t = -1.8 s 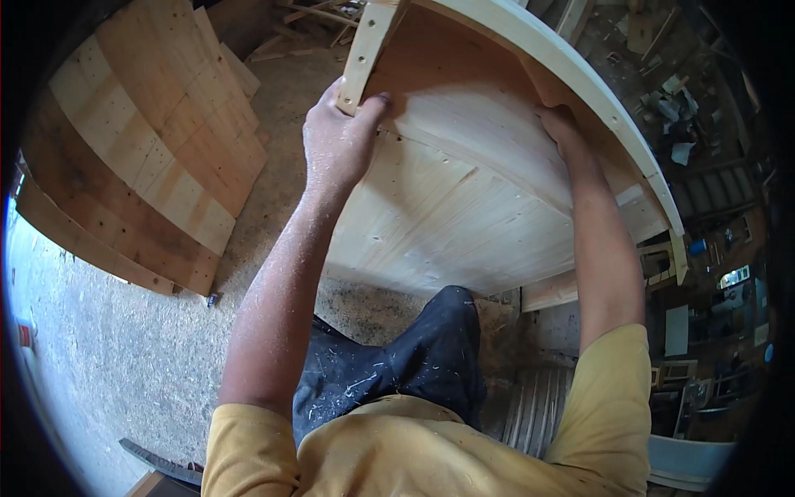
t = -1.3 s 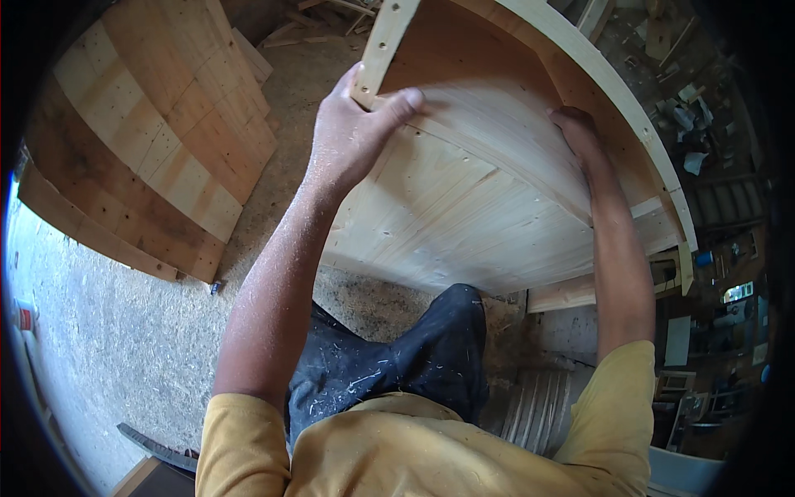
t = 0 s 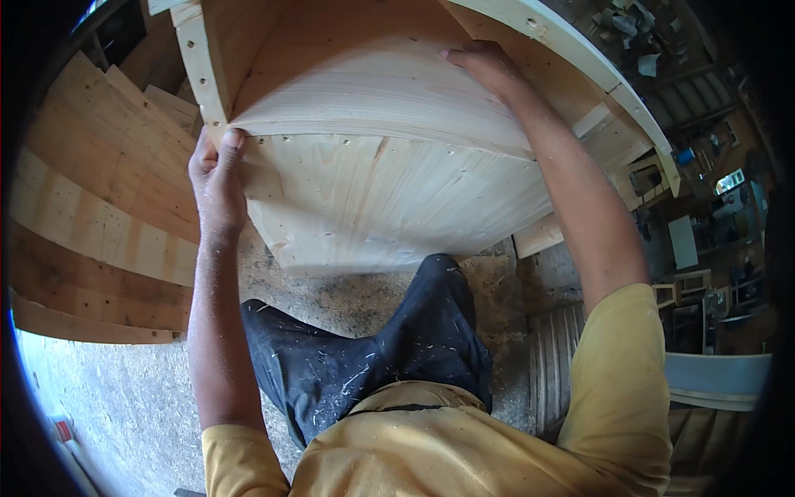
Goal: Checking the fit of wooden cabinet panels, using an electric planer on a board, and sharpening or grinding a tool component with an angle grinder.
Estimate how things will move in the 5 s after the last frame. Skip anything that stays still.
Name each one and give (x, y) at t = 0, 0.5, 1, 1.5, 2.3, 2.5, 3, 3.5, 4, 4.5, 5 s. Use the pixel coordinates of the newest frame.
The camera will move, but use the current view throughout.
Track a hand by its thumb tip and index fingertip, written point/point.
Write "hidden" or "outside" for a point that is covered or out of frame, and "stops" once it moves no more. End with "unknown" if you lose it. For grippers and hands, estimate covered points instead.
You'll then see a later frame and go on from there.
light wooden inner cabinet panel: (379, 89) (370, 88) (376, 91) (377, 91) (393, 87) (393, 90) (382, 92) (387, 92) (402, 72) (404, 84) (377, 85)
left hand: (232, 130)/(241, 119) (241, 129)/(237, 104) (248, 128)/(237, 100) (249, 127)/(237, 99) (258, 120)/(238, 89) (258, 121)/(239, 91) (255, 123)/(232, 94) (257, 123)/(240, 94) (264, 122)/(247, 102) (259, 129)/(266, 128) (256, 93)/(251, 102)

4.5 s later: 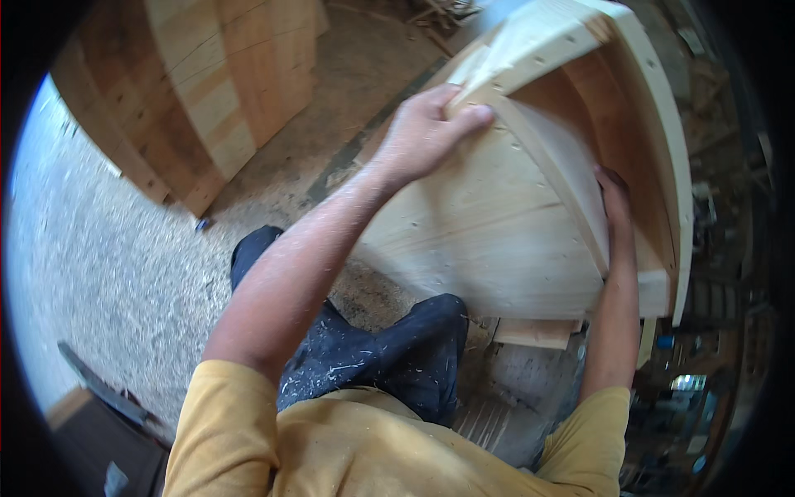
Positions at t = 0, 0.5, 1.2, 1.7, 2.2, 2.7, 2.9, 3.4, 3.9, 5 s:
light wooden inner cabinet panel: (565, 168) (548, 152) (545, 158) (546, 157) (545, 157) (542, 157) (544, 160) (543, 159) (555, 153) (561, 150)
left hand: (487, 113)/(473, 112) (516, 91)/(481, 83) (494, 72)/(470, 64) (486, 70)/(467, 64) (486, 69)/(465, 64) (490, 74)/(471, 70) (494, 77)/(473, 72) (489, 74)/(467, 69) (461, 43)/(447, 47) (448, 29)/(436, 30)
right hand: (596, 168)/(594, 168) (588, 160)/(588, 167) (585, 156)/(590, 164) (584, 156)/(590, 165) (583, 155)/(590, 164) (581, 157)/(590, 162) (581, 157)/(589, 166) (587, 160)/(588, 165) (596, 182)/(591, 179) (583, 216)/(593, 218)

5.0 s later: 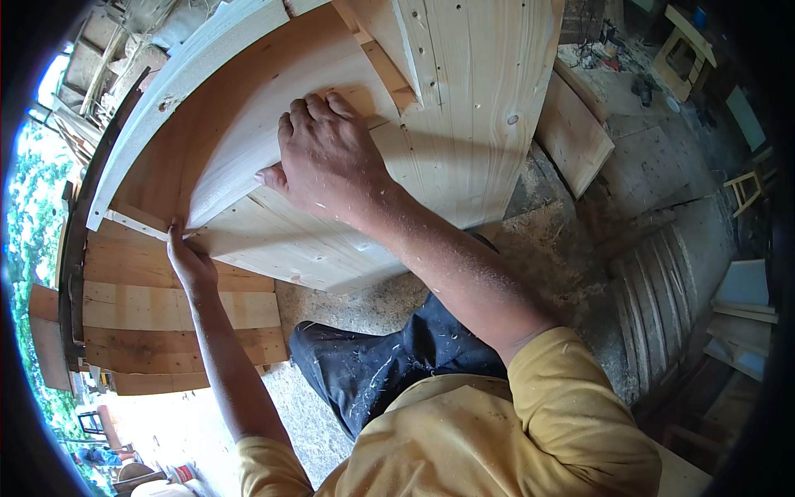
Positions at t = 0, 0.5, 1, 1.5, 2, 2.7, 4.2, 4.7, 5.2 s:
light wooden inner cabinet panel: (261, 137) (288, 127) (284, 129) (284, 123) (298, 112) (275, 142) (230, 178) (245, 160) (264, 146)
left hand: (172, 222)/(181, 212) (173, 223)/(183, 212) (174, 221)/(183, 211) (174, 220)/(183, 208) (172, 219)/(183, 209) (191, 210)/(200, 203) (205, 196)/(201, 187) (200, 202)/(201, 188) (193, 209)/(202, 201)
right hand: (275, 166)/(306, 127) (369, 157)/(395, 104) (366, 165)/(379, 105) (369, 175)/(381, 113) outside outside (157, 444)/(171, 445) (144, 449)/(151, 458) outside

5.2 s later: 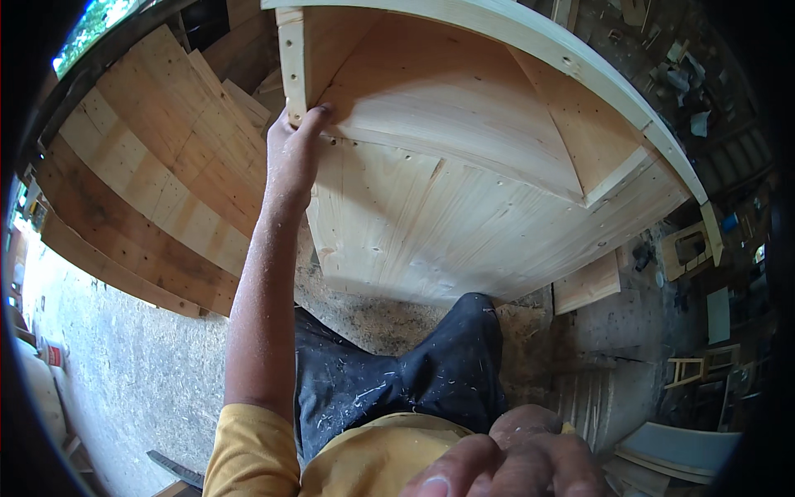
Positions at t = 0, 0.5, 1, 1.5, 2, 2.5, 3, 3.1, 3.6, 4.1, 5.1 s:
light wooden inner cabinet panel: (453, 122) (460, 125) (444, 118) (431, 108) (447, 114) (442, 111) (440, 111) (443, 111) (472, 123) (458, 136) (442, 112)
left hand: (326, 107)/(327, 107) (312, 104)/(315, 108) (285, 103)/(291, 104) (269, 102)/(275, 101) (283, 101)/(290, 100) (275, 100)/(283, 99) (270, 100)/(279, 99) (274, 99)/(283, 97) (323, 105)/(329, 113) (329, 114)/(328, 121) (273, 100)/(281, 98)
right hand: outside outside/(623, 464) (691, 444)/(675, 424) (694, 425)/(703, 408) (705, 415)/(700, 415) (703, 417)/(693, 414) (702, 400)/(670, 423) (698, 399)/(669, 420) (617, 386)/(611, 369) (521, 354)/(511, 340) (473, 318)/(470, 321)

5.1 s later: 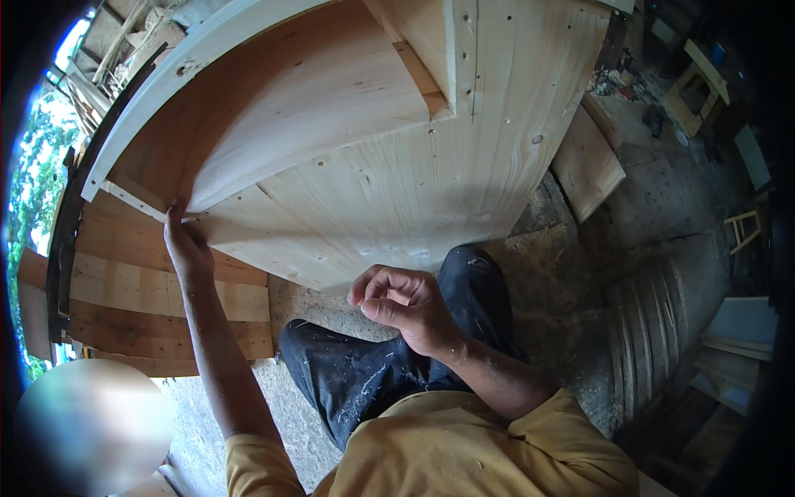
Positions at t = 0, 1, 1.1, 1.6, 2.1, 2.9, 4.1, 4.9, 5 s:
light wooden inner cabinet panel: (311, 109) (277, 131) (267, 138) (307, 113) (301, 102) (306, 101) (299, 111) stops
left hand: (172, 205)/(182, 194) (194, 191)/(204, 188) (196, 191)/(205, 185) (207, 182)/(209, 169) (207, 181)/(204, 168) (208, 178)/(209, 167) (202, 199)/(194, 168) stops
right hand: (364, 307)/(365, 310) (367, 114)/(374, 70) (362, 87)/(381, 52) (360, 54)/(389, 30) (362, 51)/(385, 34) (364, 49)/(387, 43) stops

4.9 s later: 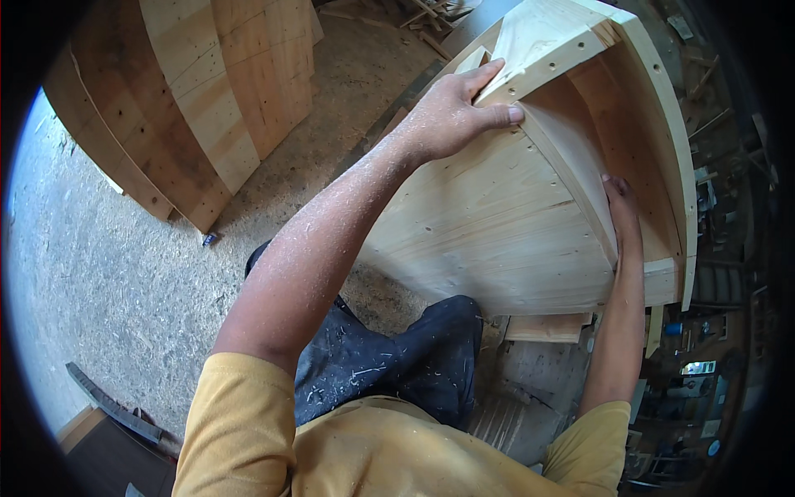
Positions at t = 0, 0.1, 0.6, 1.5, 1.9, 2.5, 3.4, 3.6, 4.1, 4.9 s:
light wooden inner cabinet panel: (579, 168) (580, 168) (573, 165) (582, 168) (584, 169) (579, 175) (565, 161) (565, 164) (562, 172) (575, 167)
left hand: (523, 118)/(507, 67) (524, 118)/(508, 66) (523, 119)/(499, 68) (526, 120)/(506, 68) (517, 164)/(504, 133) unknown

